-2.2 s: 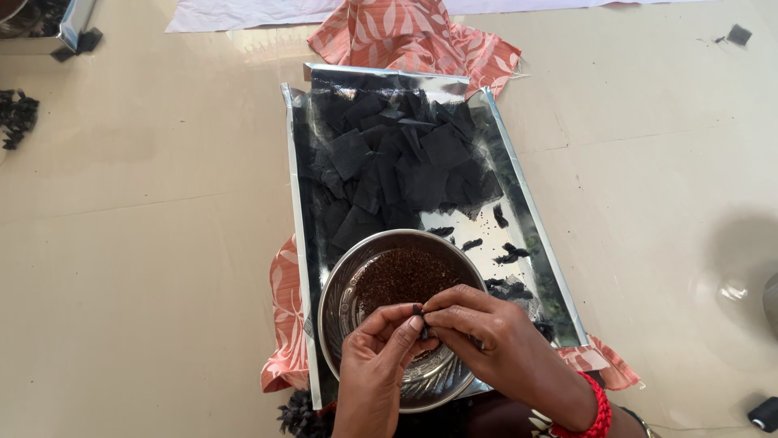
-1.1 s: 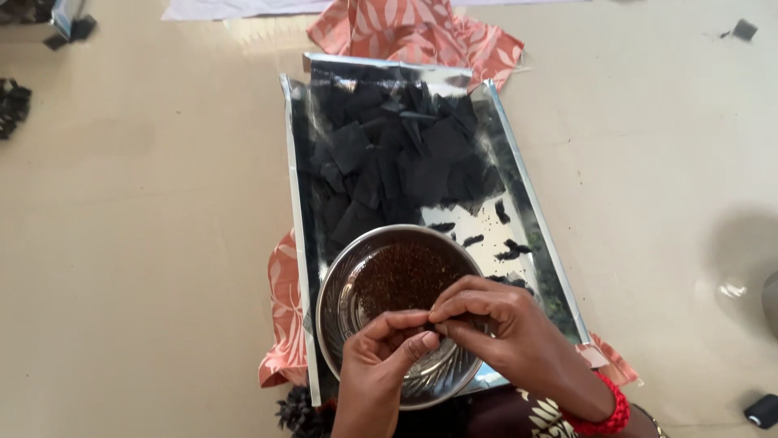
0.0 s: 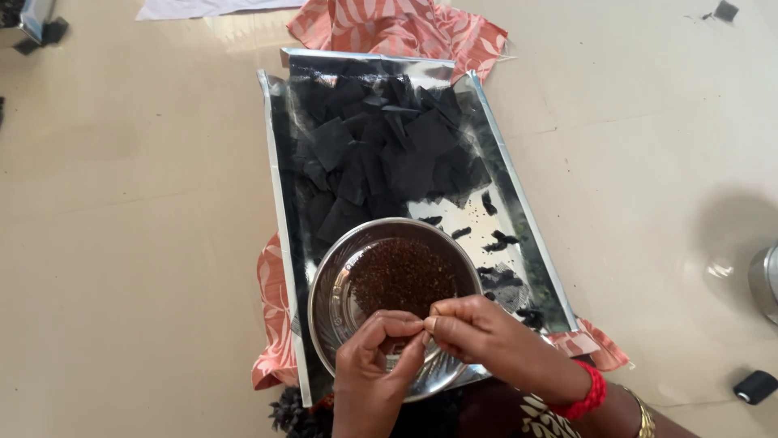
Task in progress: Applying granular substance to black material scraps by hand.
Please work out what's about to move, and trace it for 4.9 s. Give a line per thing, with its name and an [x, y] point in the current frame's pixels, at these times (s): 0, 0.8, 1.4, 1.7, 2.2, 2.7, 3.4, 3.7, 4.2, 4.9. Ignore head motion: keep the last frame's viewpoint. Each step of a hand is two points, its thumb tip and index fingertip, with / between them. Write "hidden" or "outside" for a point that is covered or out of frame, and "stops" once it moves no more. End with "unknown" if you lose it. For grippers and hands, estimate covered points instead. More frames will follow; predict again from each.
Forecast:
round steel bowl of brown granules: [395, 309] [395, 309] [395, 309] [395, 309] [395, 309] [395, 309] [395, 309] [372, 310] [369, 322] [278, 296]
rectangular metal tray of black scraps: [404, 213] [404, 213] [404, 213] [404, 213] [404, 213] [404, 213] [404, 213] [409, 207] [413, 199] [423, 206]
small black fabric bundle: [427, 326] [436, 326] [426, 321] [423, 326] [428, 331] [428, 333] [515, 314] hidden hidden hidden
left hand: [422, 337]/[421, 332] [426, 338]/[427, 328] [413, 326]/[420, 319] [412, 326]/[422, 322] [424, 343]/[423, 336] [417, 348]/[416, 333] [349, 323]/[335, 295] [298, 325]/[274, 290] [292, 342]/[269, 337] [215, 322]/[196, 319]
right hand: [433, 318]/[451, 348] [445, 320]/[464, 351] [436, 325]/[445, 342] [444, 342]/[439, 333] [434, 329]/[442, 337] [437, 334]/[444, 342] [526, 325]/[517, 306] [546, 255]/[539, 238] [533, 251]/[516, 227] [527, 232]/[523, 210]

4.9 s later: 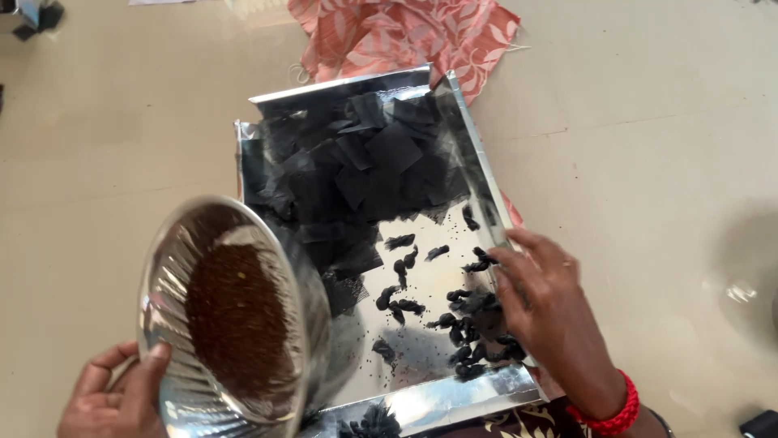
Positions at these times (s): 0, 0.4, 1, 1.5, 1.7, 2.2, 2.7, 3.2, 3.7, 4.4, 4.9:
round steel bowl of brown granules: [233, 326] [223, 298] [314, 294] [354, 345] stops
small black fabric bundle: hidden hidden hidden [441, 316] [402, 336] [409, 327] [402, 339] [395, 338] [395, 331] [379, 338] [382, 341]
left hand: [165, 354]/[147, 351] [120, 335]/[102, 322] [198, 321]/[195, 315] [261, 345]/[244, 328] [345, 335]/[342, 306] [405, 330]/[406, 319] [398, 343]/[396, 331] [383, 345]/[382, 324] [387, 342]/[395, 329] [358, 332]/[365, 326] [370, 339]/[378, 334]
right hand: [500, 275]/[497, 249] [396, 341]/[362, 312] [448, 333]/[438, 310] [460, 330]/[454, 309] [421, 341]/[412, 329] [420, 343]/[413, 333] [409, 352]/[397, 320] [407, 346]/[395, 327] [405, 346]/[398, 340] [406, 361]/[406, 354] [398, 353]/[387, 338]

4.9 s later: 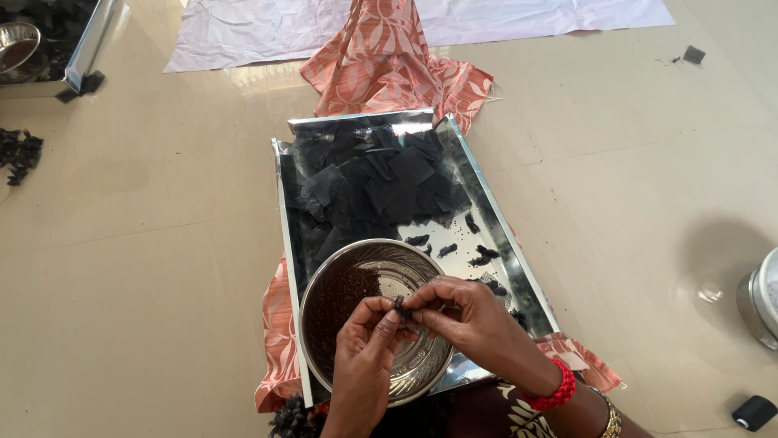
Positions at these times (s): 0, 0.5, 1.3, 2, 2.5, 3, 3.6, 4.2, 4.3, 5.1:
small black fabric bundle: [402, 310] [402, 311] [400, 322] [402, 320] [402, 320] [403, 324] [403, 320] [402, 316] [403, 314] [399, 326]
left hand: [392, 311]/[398, 307] [399, 309]/[394, 301] [389, 312]/[393, 315] [393, 318]/[398, 319] [393, 319]/[400, 320] [387, 317]/[393, 320] [390, 316]/[400, 318] [397, 318]/[406, 322] [397, 319]/[407, 323] [387, 318]/[398, 318]
right hand: [417, 313]/[406, 307] [409, 316]/[404, 309] [407, 313]/[410, 305] [409, 335]/[405, 322] [408, 331]/[408, 324] [422, 365]/[414, 360] [422, 327]/[415, 316] [410, 332]/[411, 324] [409, 331]/[412, 323] [411, 348]/[391, 318]

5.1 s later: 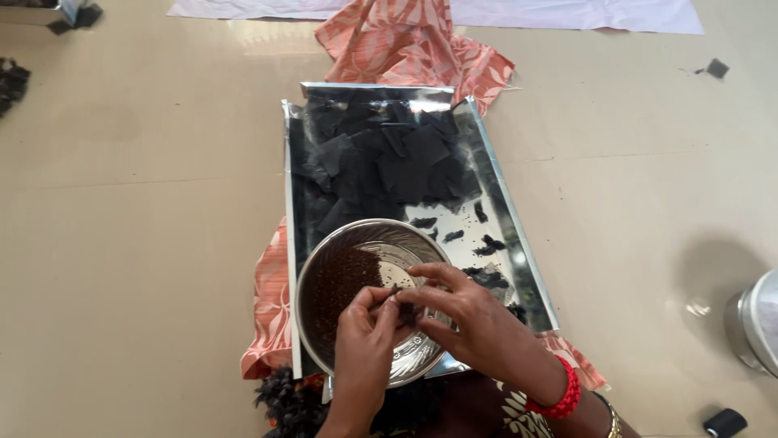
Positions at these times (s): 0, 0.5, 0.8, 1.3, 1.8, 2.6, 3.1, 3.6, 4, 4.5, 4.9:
small black fabric bundle: [405, 304] [420, 299] [426, 299] [428, 299] [429, 303] [434, 305] [408, 318] [401, 311] [394, 321] [409, 320] [389, 317]
left hand: [392, 295]/[403, 297] [399, 290]/[415, 296] [409, 299]/[424, 291] [413, 300]/[420, 293] [426, 311]/[426, 293] [431, 319]/[428, 310] [400, 315]/[402, 316] [399, 324]/[390, 312] [386, 325]/[382, 310] [409, 337]/[397, 321] [382, 328]/[373, 310]
right hand: [417, 327]/[399, 296] [426, 307]/[413, 295] [436, 299]/[425, 292] [426, 310]/[411, 297] [434, 300]/[427, 299] [438, 308]/[433, 305] [429, 335]/[411, 298] [406, 312]/[412, 337] [413, 346]/[397, 304] [415, 320]/[431, 350] [431, 348]/[403, 306]

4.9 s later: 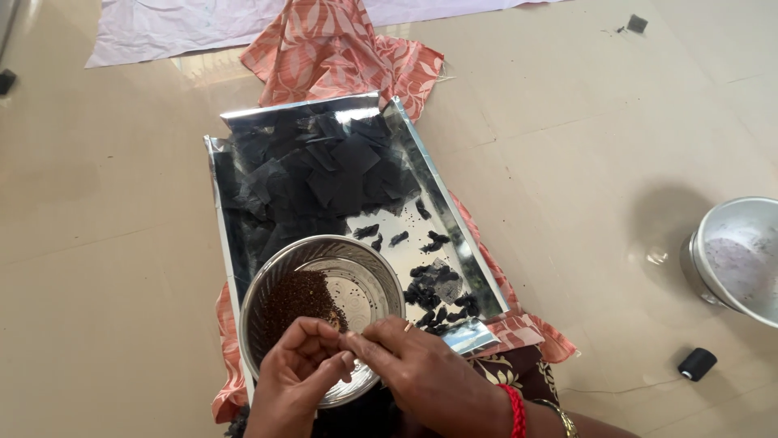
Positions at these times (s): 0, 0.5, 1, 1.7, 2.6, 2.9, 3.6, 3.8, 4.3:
small black fabric bundle: [344, 343] [408, 337] hidden hidden hidden hidden hidden hidden hidden
small black fabric bundle: hidden hidden hidden [415, 299] [385, 323] [380, 318] [373, 313] [367, 311] [360, 311]
left hand: [342, 353]/[332, 335] [393, 355]/[386, 329] [374, 334]/[371, 315] [380, 332]/[382, 314] [380, 329]/[380, 319] [370, 323]/[376, 314] [364, 320]/[370, 315] [351, 317]/[356, 316] [360, 316]/[361, 305]
right hand: [384, 369]/[349, 332] [409, 344]/[422, 348] [406, 308]/[406, 290] [422, 300]/[415, 301] [393, 325]/[383, 323] [392, 323]/[380, 314] [382, 316]/[381, 313] [383, 313]/[377, 309] [374, 317]/[373, 307]

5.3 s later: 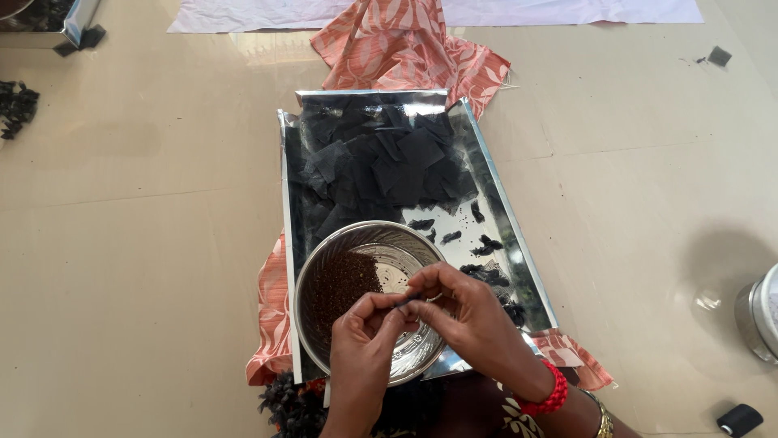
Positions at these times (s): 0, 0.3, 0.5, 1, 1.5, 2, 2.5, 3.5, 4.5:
small black fabric bundle: [407, 302] [403, 303] [400, 306] [403, 304] [402, 304] [398, 310] [402, 313] [406, 310] [413, 318]
left hand: [403, 306]/[409, 299] [387, 296]/[397, 296] [382, 297]/[390, 299] [390, 303]/[397, 305] [392, 306]/[400, 308] [385, 303]/[393, 303] [390, 307]/[398, 307] [393, 305]/[399, 304] [401, 323]/[405, 316]
right hand: [411, 309]/[409, 290] [419, 308]/[415, 289] [417, 314]/[413, 307] [412, 320]/[410, 309] [408, 322]/[407, 308] [420, 319]/[418, 312] [407, 337]/[395, 301] [417, 345]/[406, 306] [422, 329]/[415, 323]

